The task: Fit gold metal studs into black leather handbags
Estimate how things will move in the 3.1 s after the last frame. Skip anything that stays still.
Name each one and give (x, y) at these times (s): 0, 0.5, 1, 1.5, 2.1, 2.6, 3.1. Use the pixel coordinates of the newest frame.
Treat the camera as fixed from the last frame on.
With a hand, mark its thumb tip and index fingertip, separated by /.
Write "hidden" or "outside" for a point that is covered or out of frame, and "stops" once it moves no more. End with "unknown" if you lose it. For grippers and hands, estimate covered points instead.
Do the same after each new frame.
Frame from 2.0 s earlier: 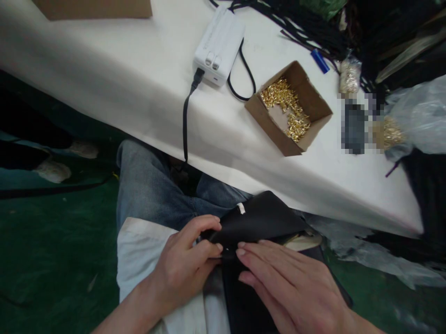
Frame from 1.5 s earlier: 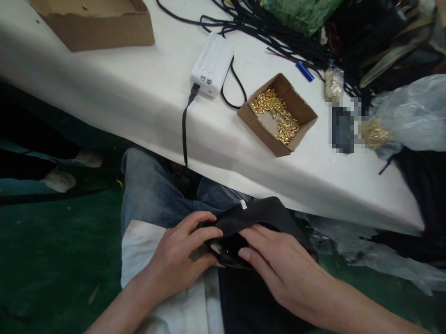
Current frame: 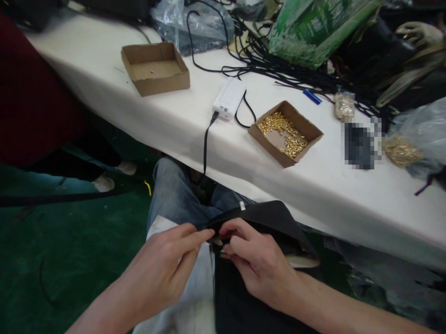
black leather handbag: (259, 269) (254, 268) (252, 263) (255, 268) (252, 268) (253, 269) (253, 271)
left hand: (198, 245)/(218, 235) (204, 263)/(221, 254) (209, 253)/(217, 246) (209, 252)/(216, 262) (207, 256)/(214, 245) (214, 252)/(210, 246) (200, 249)/(205, 239)
right hand: (232, 252)/(231, 266) (229, 251)/(227, 260) (230, 249)/(229, 261) (224, 244)/(221, 255) (217, 233)/(219, 244) (212, 231)/(215, 239) (209, 231)/(209, 239)

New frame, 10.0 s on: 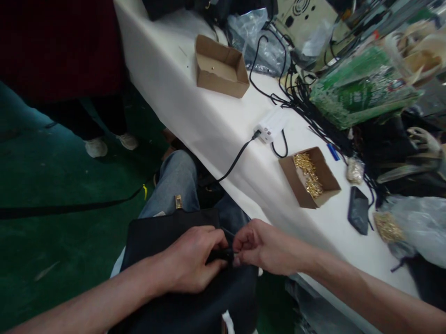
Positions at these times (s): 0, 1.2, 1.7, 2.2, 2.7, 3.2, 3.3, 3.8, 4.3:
black leather handbag: (192, 283) hidden hidden (251, 257) (253, 279) (227, 270) (227, 272) (235, 281) (230, 283)
left hand: (221, 264)/(225, 257) (227, 181)/(229, 159) unknown

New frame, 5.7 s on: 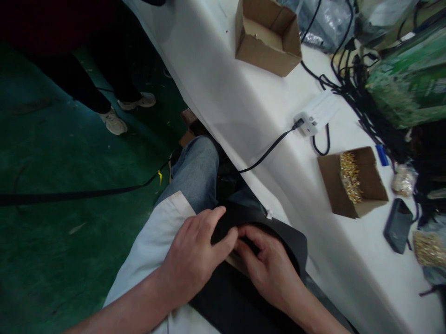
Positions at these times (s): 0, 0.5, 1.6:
black leather handbag: (247, 278) (249, 279) (258, 285)
left hand: (214, 236)/(233, 229) (214, 244)/(219, 248) (211, 241)/(217, 243)
right hand: (235, 238)/(229, 248) (233, 243)/(222, 244) (226, 230)/(211, 229)

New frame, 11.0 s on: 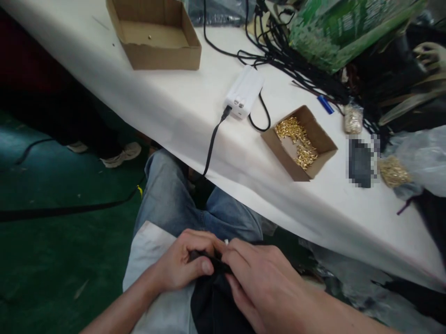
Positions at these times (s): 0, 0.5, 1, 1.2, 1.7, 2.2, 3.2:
black leather handbag: (226, 297) (228, 306) (231, 302) (229, 304) (248, 294) (246, 305) (265, 300)
left hand: (218, 274)/(210, 276) (226, 294)/(231, 282) (231, 297)/(216, 279) (232, 322)/(225, 274) (223, 265)/(222, 281) (231, 287)/(228, 291) (229, 284)/(238, 298)
right hand: (229, 273)/(226, 277) (236, 277)/(222, 279) (234, 274)/(224, 276) (237, 282)/(226, 285) (236, 269)/(230, 277) (241, 283)/(234, 295) (245, 287)/(235, 286)

